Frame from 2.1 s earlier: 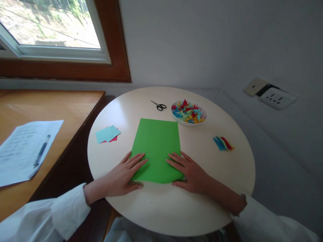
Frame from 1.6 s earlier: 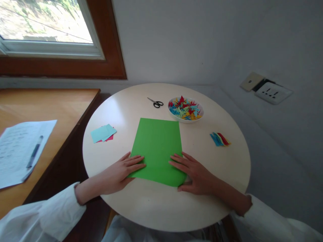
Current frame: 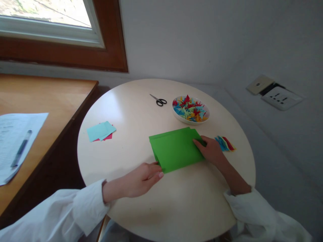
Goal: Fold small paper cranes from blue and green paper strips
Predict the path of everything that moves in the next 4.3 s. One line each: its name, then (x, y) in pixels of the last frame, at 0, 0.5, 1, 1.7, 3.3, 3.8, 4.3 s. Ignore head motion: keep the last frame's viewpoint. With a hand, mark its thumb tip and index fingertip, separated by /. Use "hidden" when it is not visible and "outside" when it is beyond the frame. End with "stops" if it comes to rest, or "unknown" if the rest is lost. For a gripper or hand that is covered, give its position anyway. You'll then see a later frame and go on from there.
left hand: (164, 174)/(163, 184) (182, 183)/(189, 167) (179, 179)/(184, 159) (176, 176)/(183, 159) stops

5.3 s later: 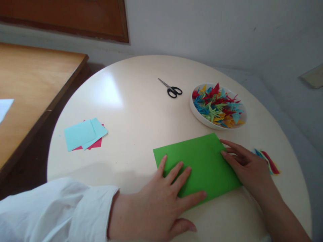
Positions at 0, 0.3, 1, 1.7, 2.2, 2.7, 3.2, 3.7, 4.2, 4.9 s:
right hand: (221, 151)/(220, 141) (221, 150)/(220, 141) (221, 151)/(220, 141) (221, 153)/(215, 150) (221, 153)/(213, 146) stops

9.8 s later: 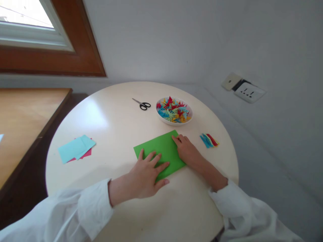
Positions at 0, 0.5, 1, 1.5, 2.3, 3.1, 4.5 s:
left hand: (170, 181)/(169, 165) (172, 193)/(173, 172) (170, 196)/(175, 177) (169, 198)/(171, 180) (181, 197)/(178, 171) (180, 196)/(179, 171) (154, 199)/(160, 176)
right hand: (179, 145)/(171, 137) (169, 156)/(170, 139) (174, 170)/(171, 141) (179, 172)/(170, 140) (180, 166)/(170, 141) (192, 149)/(184, 137) (166, 161)/(165, 146)

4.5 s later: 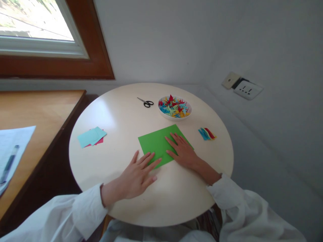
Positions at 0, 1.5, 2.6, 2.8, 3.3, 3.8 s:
left hand: (155, 177)/(161, 160) (161, 159)/(164, 144) (166, 162)/(166, 145) (163, 163)/(165, 148) (156, 167)/(162, 154) (153, 169)/(157, 157)
right hand: (167, 150)/(166, 137) (149, 147)/(145, 133) (166, 144)/(163, 133) stops

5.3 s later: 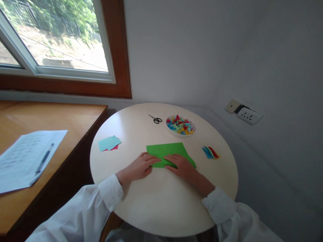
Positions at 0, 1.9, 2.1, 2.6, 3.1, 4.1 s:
large green paper sheet: (170, 155) (163, 127) (164, 127) (171, 119) (179, 113) (162, 124)
left hand: (149, 167)/(161, 161) (145, 100)/(148, 108) (149, 100)/(149, 111) (161, 111)/(156, 120) (163, 114)/(157, 123) (159, 112)/(161, 115)
right hand: (166, 166)/(164, 158) (178, 106)/(173, 111) (176, 105)/(173, 111) (187, 104)/(183, 107) (197, 103)/(193, 105) (159, 117)/(154, 120)

